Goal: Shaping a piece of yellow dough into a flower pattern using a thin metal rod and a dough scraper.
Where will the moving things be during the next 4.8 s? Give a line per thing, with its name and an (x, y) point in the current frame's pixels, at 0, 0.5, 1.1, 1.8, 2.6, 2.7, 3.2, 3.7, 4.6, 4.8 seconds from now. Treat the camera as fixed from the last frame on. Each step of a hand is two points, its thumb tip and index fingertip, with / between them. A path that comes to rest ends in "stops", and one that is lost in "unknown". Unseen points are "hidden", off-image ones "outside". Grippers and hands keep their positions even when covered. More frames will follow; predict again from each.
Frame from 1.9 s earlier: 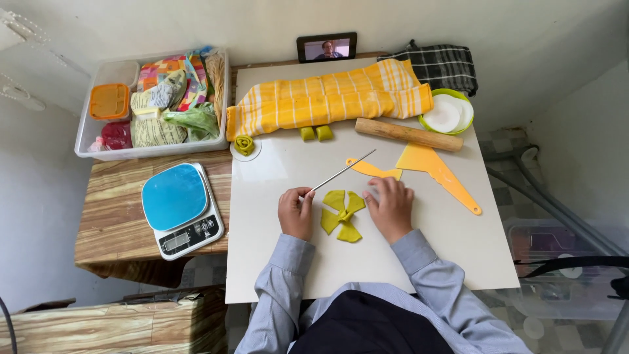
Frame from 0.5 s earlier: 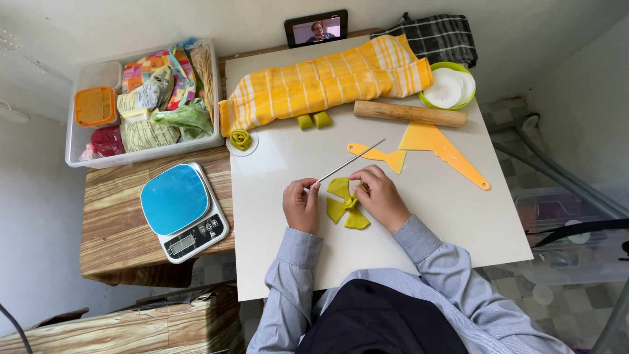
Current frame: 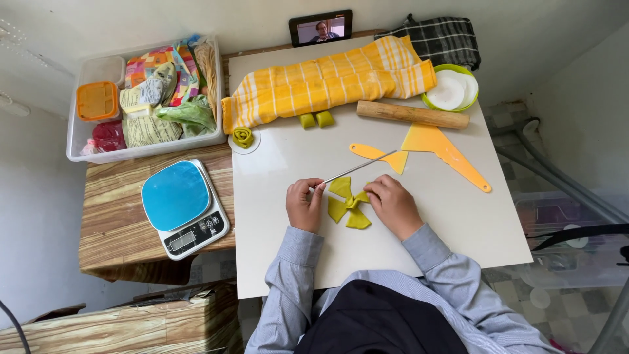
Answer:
thin metal rod: (354, 169) (360, 185) (360, 177) (364, 184) (362, 182) (362, 180) (363, 183) (361, 189) (358, 177) (355, 179)
left hand: (321, 182)/(322, 183) (338, 191)/(335, 190) (337, 187)/(334, 188) (342, 194)/(339, 194) (339, 188)/(333, 191) (339, 186)/(333, 190) (342, 191)/(337, 191) (344, 194)/(338, 194) (341, 175)/(327, 178) (344, 183)/(332, 182)
right hand: (371, 193)/(366, 190) (372, 181)/(374, 181) (370, 170)/(369, 171) (371, 174)/(375, 179) (364, 173)/(377, 174) (362, 172)/(378, 173) (365, 179)/(372, 179) (361, 182)/(370, 185) (354, 159)/(370, 161) (357, 172)/(363, 169)

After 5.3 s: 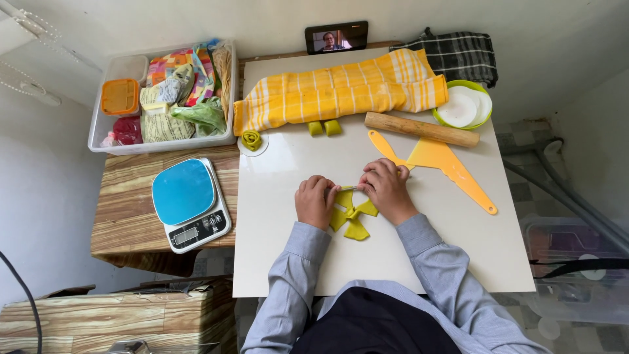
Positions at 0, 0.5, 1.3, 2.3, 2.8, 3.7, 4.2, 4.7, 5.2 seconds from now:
left hand: (338, 185)/(331, 190) (344, 199)/(335, 194) (348, 192)/(332, 187) (337, 186)/(329, 189) (342, 184)/(324, 183) (335, 191)/(331, 183) (329, 195)/(324, 198) (328, 187)/(317, 189) (328, 181)/(317, 186)
right hand: (356, 184)/(364, 187) (354, 192)/(364, 188) (360, 174)/(367, 172) (353, 190)/(363, 190) (352, 184)/(365, 184) (354, 187)/(358, 183) (350, 189)/(358, 189) (349, 181)/(360, 180) (352, 171)/(354, 152)

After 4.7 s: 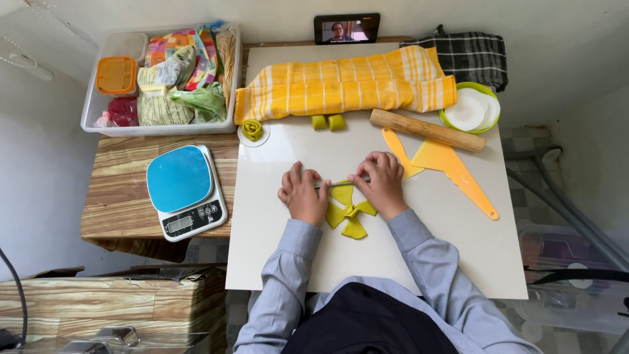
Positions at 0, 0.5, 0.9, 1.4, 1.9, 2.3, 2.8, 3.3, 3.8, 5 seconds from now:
left hand: (328, 182)/(317, 182) (328, 175)/(316, 180) (329, 195)/(326, 195) (329, 188)/(325, 189) (329, 179)/(319, 185) (327, 174)/(317, 183) (329, 183)/(321, 186) (327, 182)/(320, 183) (326, 175)/(317, 183) (328, 190)/(324, 193)
right hand: (349, 177)/(361, 177) (354, 167)/(357, 148) (354, 187)/(359, 163) (352, 182)/(363, 159) (353, 170)/(361, 160) (354, 174)/(358, 174) (356, 182)/(362, 182) (357, 177)/(362, 179) (354, 177)/(357, 175) (352, 180)/(362, 183)

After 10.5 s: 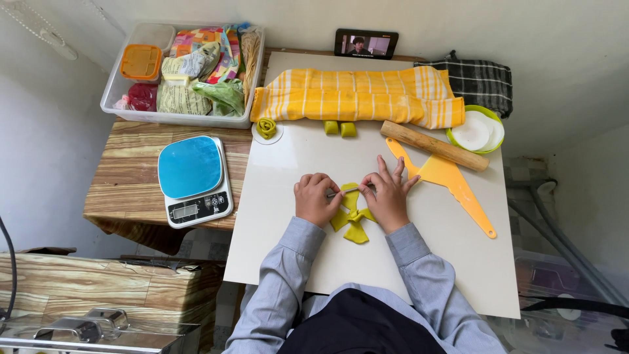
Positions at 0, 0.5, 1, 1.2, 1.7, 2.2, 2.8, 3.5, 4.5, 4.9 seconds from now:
left hand: (342, 193)/(335, 195) (346, 200)/(338, 204) (341, 186)/(332, 192) (346, 190)/(334, 191) (342, 187)/(332, 182) (338, 190)/(333, 189) (349, 211)/(345, 211) (343, 205)/(337, 208) (335, 203)/(331, 204) (332, 199)/(328, 198)
right hand: (359, 185)/(364, 189) (356, 192)/(365, 191) (356, 185)/(367, 185) (358, 187)/(367, 185) (359, 184)/(370, 179) (357, 188)/(365, 181) (354, 195)/(359, 189) (349, 193)/(362, 180) (339, 191)/(357, 162) (342, 195)/(361, 166)

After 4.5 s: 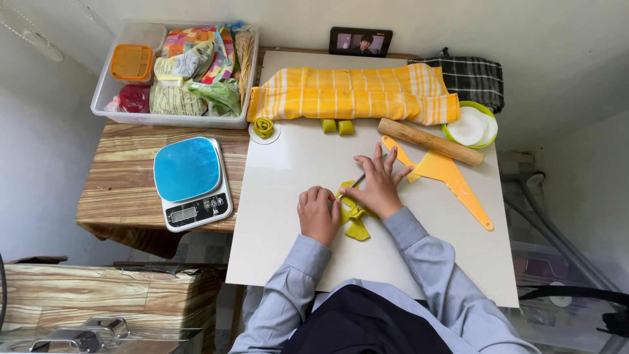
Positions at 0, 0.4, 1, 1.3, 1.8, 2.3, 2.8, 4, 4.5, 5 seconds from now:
thin metal rod: (363, 177) (363, 180) (365, 183) (364, 181) (360, 177) (357, 173) (362, 181) (368, 186) (361, 179) (353, 168)
left hand: (335, 201)/(331, 203) (333, 198)/(328, 197) (327, 191)/(327, 191) (324, 191)/(326, 190) (322, 190)/(326, 188) (321, 191)/(326, 189) (320, 192)/(327, 189) (321, 192)/(327, 189) (321, 191)/(328, 189) (333, 195)/(333, 190)
right hand: (339, 190)/(357, 160) (342, 193)/(360, 164) (354, 225)/(349, 197) (354, 232)/(347, 199) (343, 216)/(337, 187) (340, 212)/(334, 187) (357, 228)/(348, 199) (365, 222)/(350, 190) (354, 206)/(342, 183) (354, 170)/(353, 167)

